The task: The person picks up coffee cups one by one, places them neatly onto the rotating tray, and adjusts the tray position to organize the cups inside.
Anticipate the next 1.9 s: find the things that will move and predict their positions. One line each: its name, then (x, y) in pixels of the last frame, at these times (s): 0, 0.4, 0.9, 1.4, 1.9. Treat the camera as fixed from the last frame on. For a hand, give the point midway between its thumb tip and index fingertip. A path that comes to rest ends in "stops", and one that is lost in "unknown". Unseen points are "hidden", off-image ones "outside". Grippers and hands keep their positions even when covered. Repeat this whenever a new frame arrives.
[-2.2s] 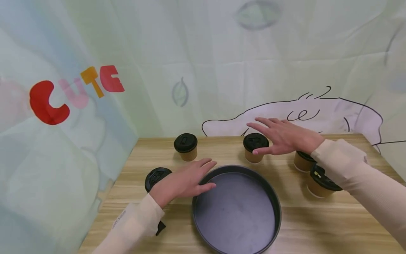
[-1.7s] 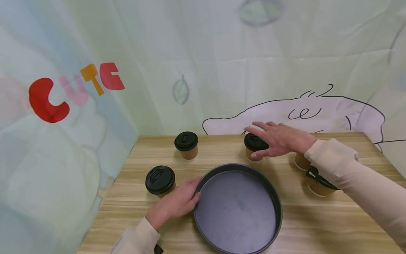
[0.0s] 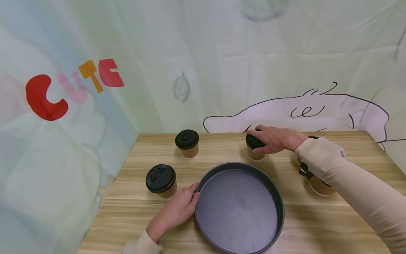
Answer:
brown paper coffee cup with black lid: (257, 145) (257, 145) (257, 145) (259, 142) (249, 142)

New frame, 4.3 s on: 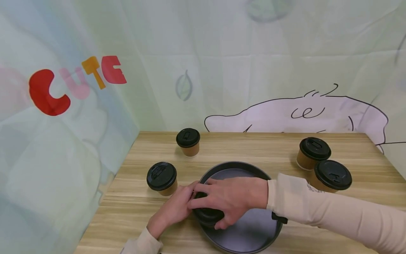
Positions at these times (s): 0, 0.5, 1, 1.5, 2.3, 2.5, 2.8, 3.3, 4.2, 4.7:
brown paper coffee cup with black lid: (209, 207) (210, 207) (210, 207) (210, 207) (209, 204) (208, 202) (208, 200) (208, 195) (209, 188) (210, 186)
right hand: (194, 217) (198, 177) (233, 163) (243, 168) (247, 169) (249, 170) (251, 172) (256, 177) (265, 186) (265, 189)

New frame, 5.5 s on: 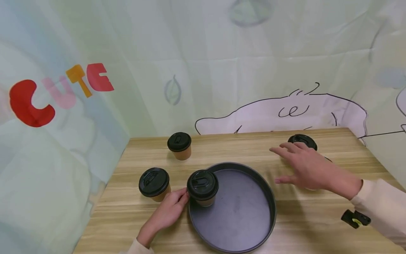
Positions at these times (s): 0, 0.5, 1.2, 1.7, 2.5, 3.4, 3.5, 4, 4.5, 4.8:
brown paper coffee cup with black lid: (318, 170) (318, 170) (318, 170) (315, 174) (314, 176) (297, 173) (294, 173) (279, 172) (259, 180) (247, 189)
right hand: (263, 164) (287, 173) (295, 177) (297, 175) (296, 177) (280, 176) (278, 176) (264, 178) (244, 187) (233, 198)

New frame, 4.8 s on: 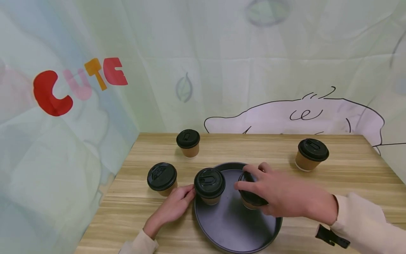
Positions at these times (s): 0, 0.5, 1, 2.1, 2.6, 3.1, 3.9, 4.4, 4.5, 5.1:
brown paper coffee cup with black lid: (254, 190) (240, 202) (226, 215) (219, 219) (218, 219) (218, 219) (218, 219) (218, 219) (218, 219) (214, 215)
right hand: (240, 198) (225, 212) (211, 225) (202, 232) (200, 234) (207, 217) (243, 167) (243, 168) (244, 169) (248, 172)

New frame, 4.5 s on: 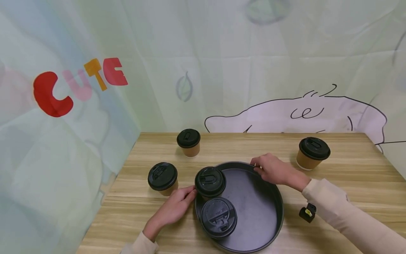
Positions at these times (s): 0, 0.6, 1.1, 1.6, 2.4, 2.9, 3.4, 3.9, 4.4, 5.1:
brown paper coffee cup with black lid: (211, 183) (212, 181) (214, 177) (217, 174) (223, 172) (226, 171) stops
brown paper coffee cup with black lid: (219, 218) (215, 215) (213, 210) (211, 206) (209, 198) (209, 195) stops
right hand: (245, 168) (249, 171) (255, 176) (260, 180) (266, 190) (268, 194) (268, 196) (272, 174) (288, 146) (291, 153)

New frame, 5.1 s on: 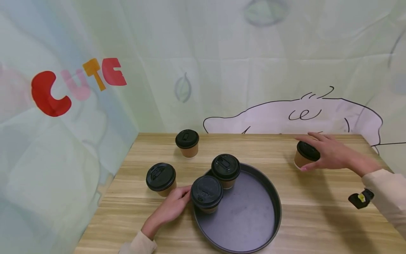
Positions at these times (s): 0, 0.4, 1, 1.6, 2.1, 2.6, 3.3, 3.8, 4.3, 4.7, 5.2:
brown paper coffee cup with black lid: (308, 155) (308, 155) (307, 155) (308, 155) (308, 155) (306, 154) (294, 153) (286, 157) (276, 169) (268, 178) (254, 195)
right hand: (289, 154) (291, 154) (289, 152) (290, 152) (291, 153) (288, 151) (276, 152) (267, 158) (260, 170) (251, 182) (237, 201)

